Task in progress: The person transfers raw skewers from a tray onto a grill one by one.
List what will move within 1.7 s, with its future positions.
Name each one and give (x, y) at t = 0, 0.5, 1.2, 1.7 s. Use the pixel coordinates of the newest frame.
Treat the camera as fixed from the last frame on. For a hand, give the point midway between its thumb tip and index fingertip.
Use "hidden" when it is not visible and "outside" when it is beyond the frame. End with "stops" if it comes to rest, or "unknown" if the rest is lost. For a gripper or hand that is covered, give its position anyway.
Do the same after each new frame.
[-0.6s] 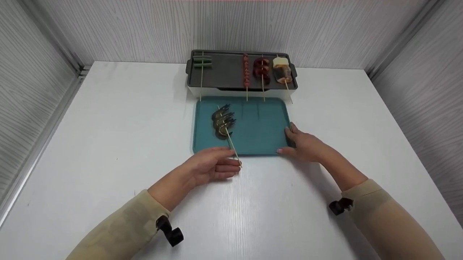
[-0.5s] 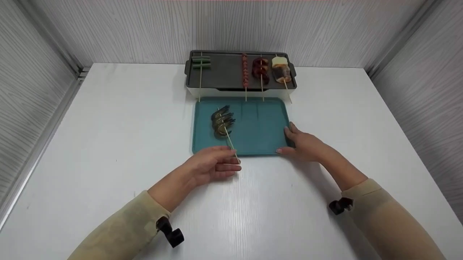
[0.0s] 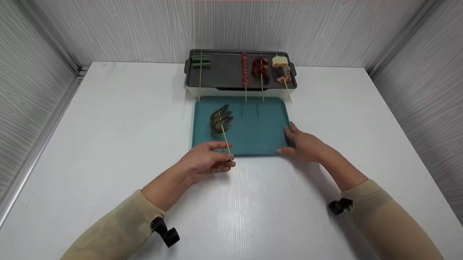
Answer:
raw shrimp skewer: (222, 125) (220, 112) (222, 74) (223, 70)
left hand: (230, 148) (226, 140) (227, 100) (227, 92)

